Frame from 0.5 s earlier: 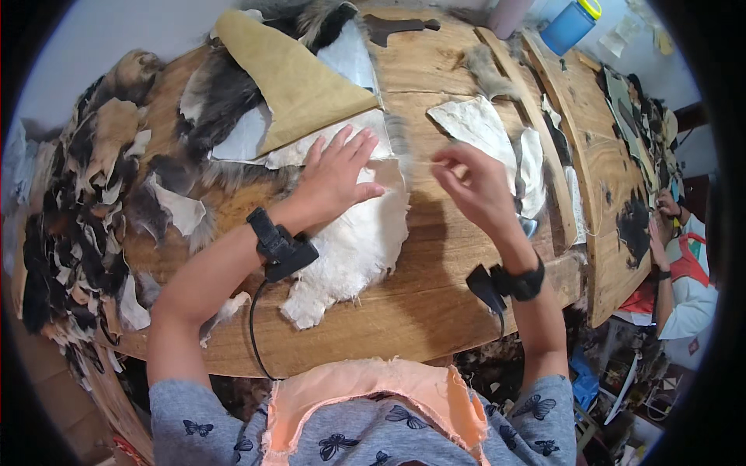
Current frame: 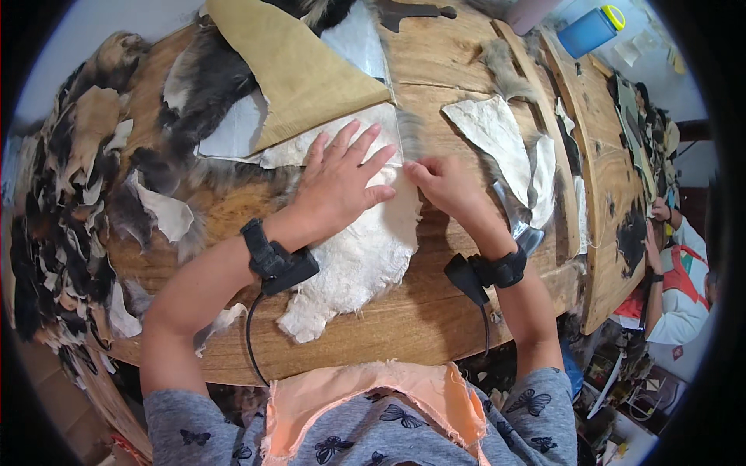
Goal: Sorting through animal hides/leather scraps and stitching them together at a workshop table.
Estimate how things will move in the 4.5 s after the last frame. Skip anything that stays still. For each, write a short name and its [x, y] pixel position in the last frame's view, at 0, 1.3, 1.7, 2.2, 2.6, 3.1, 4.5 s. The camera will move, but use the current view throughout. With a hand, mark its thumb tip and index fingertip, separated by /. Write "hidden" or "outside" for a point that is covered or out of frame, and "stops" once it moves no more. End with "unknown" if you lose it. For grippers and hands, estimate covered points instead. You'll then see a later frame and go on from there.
tan and white pattern sheet: [305, 82] [305, 82] [305, 82] [305, 82] [297, 74] [343, 161] [351, 159]
large white hide piece: [359, 250] [351, 248] [351, 248] [351, 248] [351, 248] [351, 248] [406, 241]
left hand: [387, 194]/[389, 147] [385, 194]/[386, 144] [390, 229]/[400, 174] [370, 304]/[384, 263] [271, 95]/[270, 92] [327, 231]/[338, 201] [393, 264]/[394, 198]
right hand: [406, 168]/[414, 175] [448, 180]/[447, 176] [451, 174]/[448, 168] [439, 186]/[424, 174] [467, 210]/[462, 200] [468, 231]/[463, 220] [403, 256]/[405, 269]

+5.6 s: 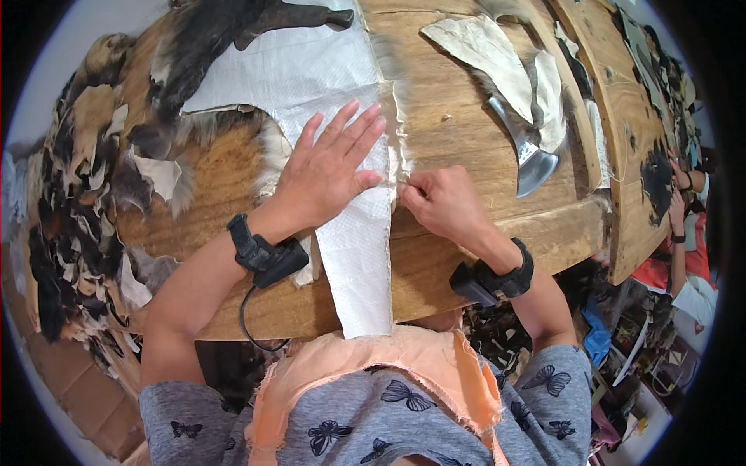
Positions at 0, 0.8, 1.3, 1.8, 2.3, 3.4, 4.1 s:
curved steel leather knife: [525, 151] [517, 129] [522, 148] [423, 132] [419, 140] [417, 147] [494, 144]
large white hide piece: [399, 163] [290, 212] stops
left hand: [382, 179]/[379, 123] [378, 106]/[346, 73] [415, 108]/[374, 73] [342, 68]/[345, 66] [308, 36]/[313, 11] [324, 64]/[331, 43] [388, 137]/[361, 83]
right hand: [406, 186]/[412, 196] [498, 146]/[512, 129] [517, 150]/[521, 136] [395, 118]/[405, 125] [390, 133]/[402, 141] [388, 142]/[398, 137] [460, 125]/[462, 108]

